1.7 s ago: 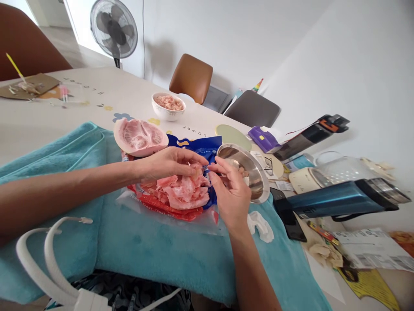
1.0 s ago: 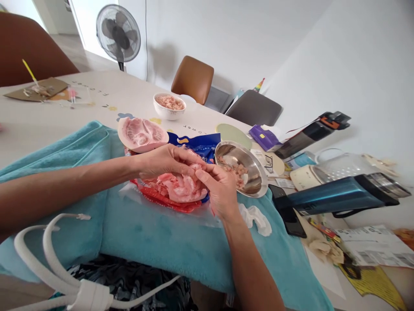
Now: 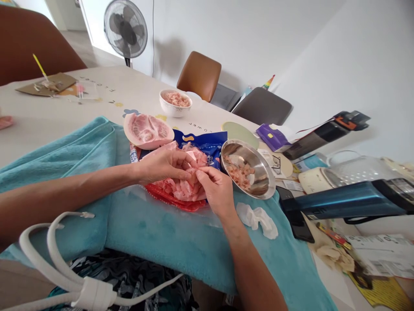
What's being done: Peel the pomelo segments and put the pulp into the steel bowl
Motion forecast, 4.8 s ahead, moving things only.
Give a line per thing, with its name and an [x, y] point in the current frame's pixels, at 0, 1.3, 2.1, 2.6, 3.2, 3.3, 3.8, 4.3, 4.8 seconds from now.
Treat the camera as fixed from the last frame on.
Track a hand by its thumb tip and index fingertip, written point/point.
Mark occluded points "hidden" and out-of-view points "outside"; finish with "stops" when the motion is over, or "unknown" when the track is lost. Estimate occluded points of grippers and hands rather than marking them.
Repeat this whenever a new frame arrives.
pink pomelo segment: [193, 175] [189, 170] [190, 171] [190, 172] [192, 172] [191, 173] [190, 166] [191, 166] [192, 163]
left hand: [193, 177]/[196, 172] [187, 173]/[195, 163] [187, 172]/[192, 164] [190, 173]/[196, 167] [191, 173]/[196, 170] [191, 174]/[196, 172] [190, 172]/[197, 161] [192, 168]/[192, 159] [193, 166]/[190, 158]
right hand: [195, 170]/[192, 175] [250, 163]/[245, 162] [250, 161]/[246, 164] [202, 170]/[199, 157] [199, 170]/[190, 170] [200, 170]/[191, 172] [241, 161]/[234, 157] [249, 159]/[245, 162] [191, 171]/[191, 161]

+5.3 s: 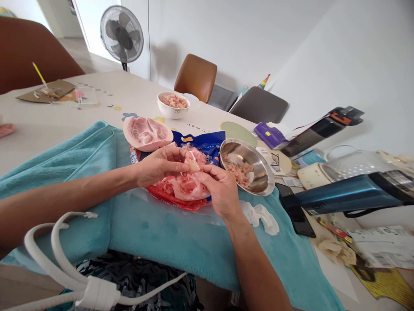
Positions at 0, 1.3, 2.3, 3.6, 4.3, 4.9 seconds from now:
pink pomelo segment: [193, 164] [190, 168] [190, 171] [191, 173] [193, 170] [195, 173]
left hand: [192, 168]/[192, 161] [190, 174]/[191, 166] [192, 172]/[194, 165] [191, 171]/[193, 173] [194, 172]/[203, 168] [192, 174]/[198, 174]

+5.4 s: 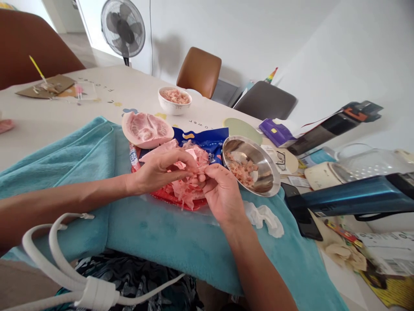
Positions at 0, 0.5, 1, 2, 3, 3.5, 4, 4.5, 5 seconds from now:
pink pomelo segment: [197, 174] [195, 170] [192, 168] [192, 170] [189, 174] [185, 174] [188, 168] stops
left hand: [191, 175]/[194, 171] [194, 169]/[198, 169] [194, 162]/[193, 162] [192, 166]/[191, 162] [194, 169]/[192, 167] [189, 171]/[190, 165] [188, 170]/[190, 162] [191, 166]/[196, 157] [193, 161]/[197, 162]
right hand: [204, 168]/[206, 173] [202, 167]/[206, 172] [201, 161]/[201, 166] [199, 166]/[208, 173] [194, 170]/[193, 167] [198, 170]/[198, 170] [255, 157]/[252, 156] [211, 164]/[210, 154] [195, 169]/[195, 168]

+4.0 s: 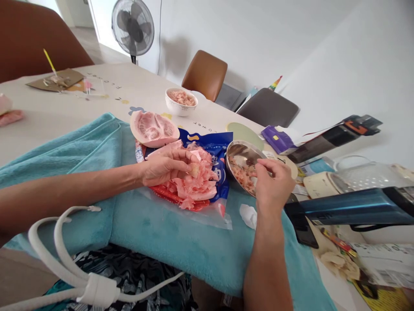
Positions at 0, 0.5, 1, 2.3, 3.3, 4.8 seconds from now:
pink pomelo segment: [194, 169] [196, 171] [196, 171] [196, 176] [195, 163] [208, 162]
left hand: [194, 171]/[196, 163] [197, 167]/[202, 159] [199, 163]/[203, 164] [201, 170]/[198, 172] [198, 166]/[201, 166] [210, 156]/[215, 155]
right hand: [258, 162]/[256, 161] [217, 166]/[216, 157] [201, 170]/[200, 170] [201, 176]/[200, 178] [214, 165]/[210, 169] [216, 161]/[211, 158]

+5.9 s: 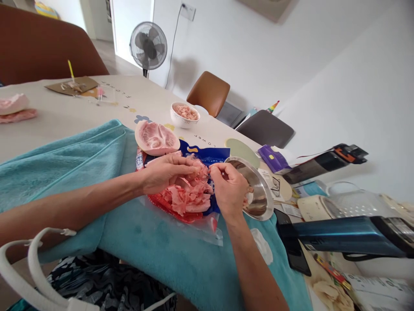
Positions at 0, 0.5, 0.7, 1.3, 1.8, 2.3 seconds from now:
pink pomelo segment: [200, 171] [199, 172] [197, 176] [195, 174] [240, 168] [256, 183]
left hand: [200, 169]/[202, 170] [201, 170]/[205, 161] [202, 175]/[204, 164] [196, 175]/[201, 171] [243, 175]/[242, 170] [258, 183]/[261, 181]
right hand: [214, 166]/[209, 171] [213, 165]/[206, 172] [199, 175]/[197, 173] [217, 172]/[216, 175] [272, 176]/[270, 172] [273, 180]/[271, 179]

